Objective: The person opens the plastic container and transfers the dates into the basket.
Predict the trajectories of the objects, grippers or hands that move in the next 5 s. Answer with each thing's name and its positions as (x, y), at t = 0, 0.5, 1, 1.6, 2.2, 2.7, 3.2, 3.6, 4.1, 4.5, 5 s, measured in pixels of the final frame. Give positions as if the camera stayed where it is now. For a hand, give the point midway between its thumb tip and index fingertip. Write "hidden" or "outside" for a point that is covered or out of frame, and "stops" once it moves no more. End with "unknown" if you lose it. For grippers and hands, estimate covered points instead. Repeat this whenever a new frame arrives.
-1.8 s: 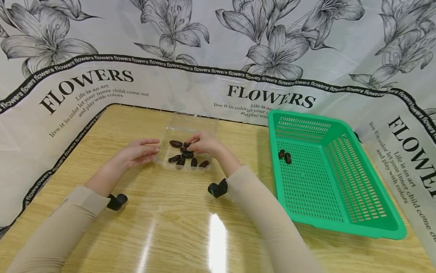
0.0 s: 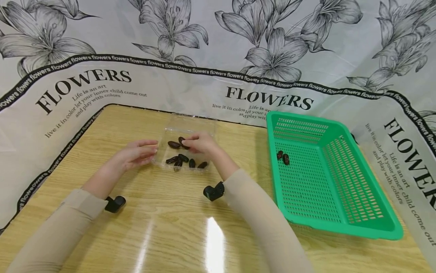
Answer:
dark brown date: (182, 141) (186, 135) (192, 130) (227, 122) (258, 124) (274, 126) (288, 133) (297, 140) (298, 151) (296, 155) (295, 158)
right hand: (190, 141) (192, 135) (201, 129) (235, 123) (266, 123) (280, 126) (295, 133) (303, 140) (303, 150) (302, 154) (301, 157)

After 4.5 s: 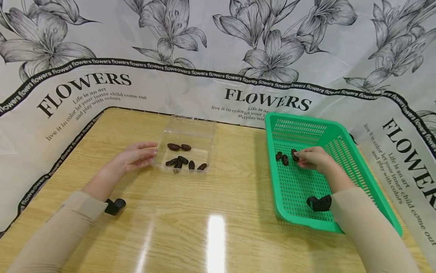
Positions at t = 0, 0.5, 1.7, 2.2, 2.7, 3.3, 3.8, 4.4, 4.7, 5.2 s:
dark brown date: (295, 155) (294, 159) (290, 163) stops
dark brown date: (183, 160) (183, 160) (183, 160) (183, 160) (183, 160) (183, 160) (183, 160) (179, 158) (181, 154) (186, 129)
right hand: (300, 154) (300, 157) (285, 128) (253, 125) (224, 132) (199, 145) (187, 157) (186, 157) (187, 152) (193, 126)

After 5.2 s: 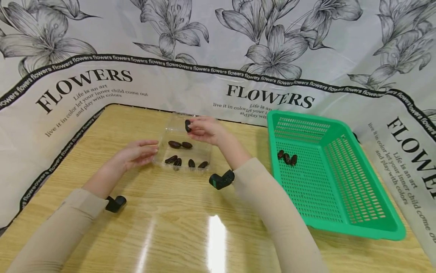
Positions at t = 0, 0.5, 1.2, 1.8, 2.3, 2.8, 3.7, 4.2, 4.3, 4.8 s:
dark brown date: (188, 126) (209, 110) (242, 111) (259, 117) (268, 123) (278, 129) (298, 139) (302, 144) (302, 145) (304, 151)
right hand: (195, 123) (217, 109) (248, 110) (264, 115) (275, 120) (286, 126) (305, 137) (309, 141) (309, 142) (310, 148)

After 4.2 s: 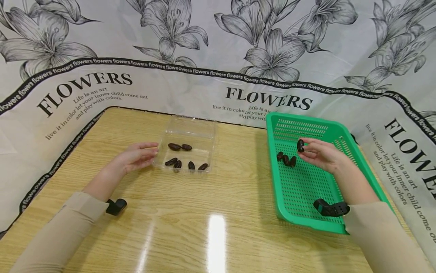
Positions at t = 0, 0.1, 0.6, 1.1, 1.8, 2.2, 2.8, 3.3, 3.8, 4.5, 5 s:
dark brown date: (300, 146) (301, 146) (303, 152) (304, 160) (301, 163) (302, 163) (297, 163) stops
right hand: (307, 143) (308, 143) (309, 149) (308, 158) (305, 161) (304, 160) (305, 159) (310, 136) (293, 123) (246, 124) (216, 132)

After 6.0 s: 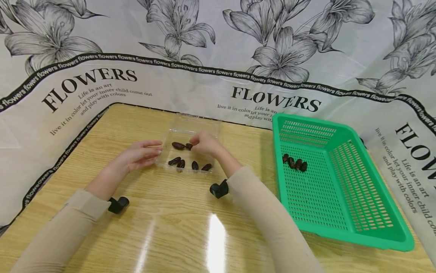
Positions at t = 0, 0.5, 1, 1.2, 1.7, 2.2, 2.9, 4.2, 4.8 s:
dark brown date: (189, 146) (187, 148) (186, 152) (186, 152) (185, 148) (193, 134) (250, 123) (319, 152) (317, 166)
right hand: (198, 144) (199, 149) (194, 155) (192, 154) (189, 145) (197, 131) (254, 121) (323, 147) (318, 162)

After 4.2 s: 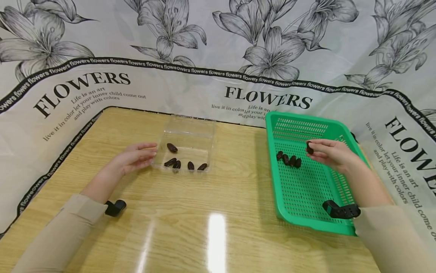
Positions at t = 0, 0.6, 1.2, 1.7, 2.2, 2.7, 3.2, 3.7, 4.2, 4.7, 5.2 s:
dark brown date: (310, 148) (310, 162) (309, 168) (310, 170) (310, 166) stops
right hand: (314, 144) (310, 158) (311, 164) (311, 165) (312, 162) (313, 158) (309, 144) (295, 131) (268, 125) (239, 122) (212, 130)

